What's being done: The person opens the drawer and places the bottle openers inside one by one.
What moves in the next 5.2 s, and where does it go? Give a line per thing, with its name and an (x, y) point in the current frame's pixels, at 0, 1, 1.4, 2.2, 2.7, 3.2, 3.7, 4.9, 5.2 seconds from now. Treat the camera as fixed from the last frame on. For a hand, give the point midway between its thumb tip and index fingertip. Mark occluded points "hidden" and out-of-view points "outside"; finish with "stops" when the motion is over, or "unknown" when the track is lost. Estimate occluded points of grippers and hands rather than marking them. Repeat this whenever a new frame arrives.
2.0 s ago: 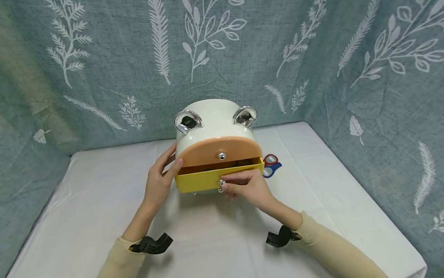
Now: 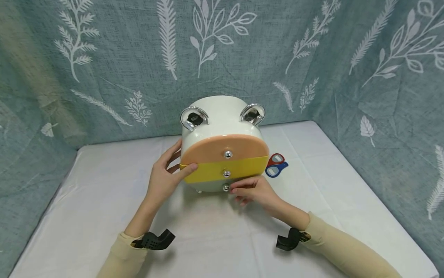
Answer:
pale green drawer: (223, 186) (222, 186) (222, 186) (224, 191) (226, 193) (228, 200) (228, 204) stops
right hand: (222, 188) (217, 187) (217, 187) (218, 192) (219, 197) (222, 204) (222, 210) (270, 169) (271, 164)

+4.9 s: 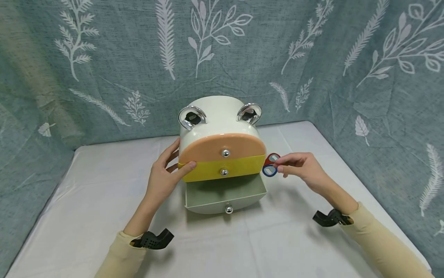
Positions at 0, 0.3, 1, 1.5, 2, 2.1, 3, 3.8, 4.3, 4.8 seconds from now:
blue bottle opener: (271, 170) (271, 170) (273, 169) (271, 172) (271, 172) (271, 172) (272, 174) (282, 167) (269, 176) (246, 187)
right hand: (266, 167) (268, 163) (268, 165) (268, 168) (268, 169) (268, 169) (271, 170) (283, 166) (272, 173) (250, 182)

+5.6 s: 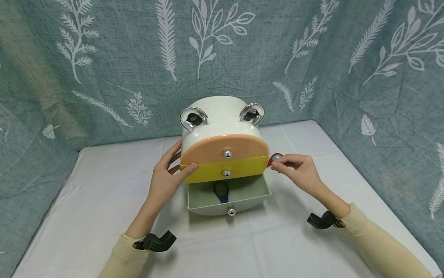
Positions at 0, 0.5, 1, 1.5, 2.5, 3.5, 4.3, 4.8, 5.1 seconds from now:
right hand: (264, 165) (267, 157) (268, 156) (271, 156) (269, 159) (268, 160) (268, 161) (270, 162) (276, 159)

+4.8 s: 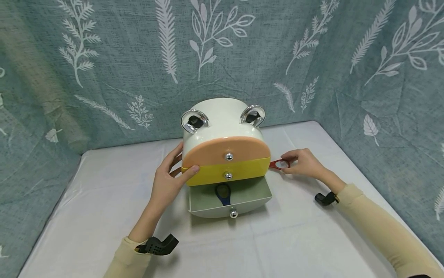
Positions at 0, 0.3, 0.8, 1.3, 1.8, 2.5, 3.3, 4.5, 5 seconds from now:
red bottle opener: (278, 164) (283, 160) (291, 149) (268, 178) (249, 193) (227, 200) stops
right hand: (271, 164) (278, 160) (287, 152) (266, 179) (251, 188) (250, 191) (235, 204) (225, 212) (223, 208)

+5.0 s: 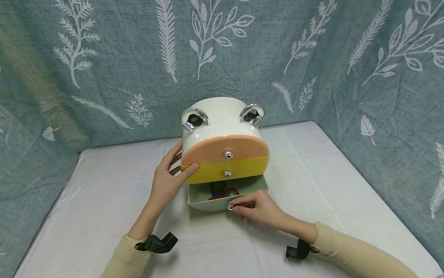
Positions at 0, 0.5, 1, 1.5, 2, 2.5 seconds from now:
pale green drawer: (228, 199) (227, 195) (229, 187) (226, 183) stops
right hand: (222, 206) (221, 200) (224, 191) (221, 185) (222, 184) (237, 181)

